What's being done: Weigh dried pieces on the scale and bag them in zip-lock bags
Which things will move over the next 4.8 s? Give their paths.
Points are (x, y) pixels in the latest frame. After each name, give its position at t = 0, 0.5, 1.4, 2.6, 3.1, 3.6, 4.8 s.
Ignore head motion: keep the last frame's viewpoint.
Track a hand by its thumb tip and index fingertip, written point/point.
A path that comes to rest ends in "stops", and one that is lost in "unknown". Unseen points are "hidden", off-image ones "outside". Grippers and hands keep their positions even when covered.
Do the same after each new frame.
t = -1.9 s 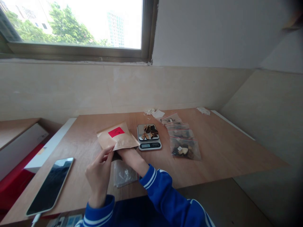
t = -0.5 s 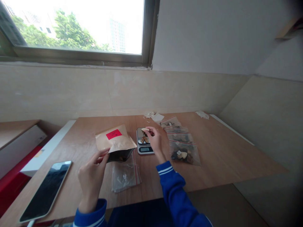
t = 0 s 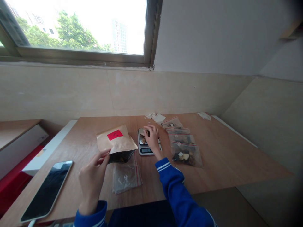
right hand: (145, 132)/(144, 129) (123, 165)/(120, 160) (130, 163)/(126, 157) (122, 166)/(114, 164) unknown

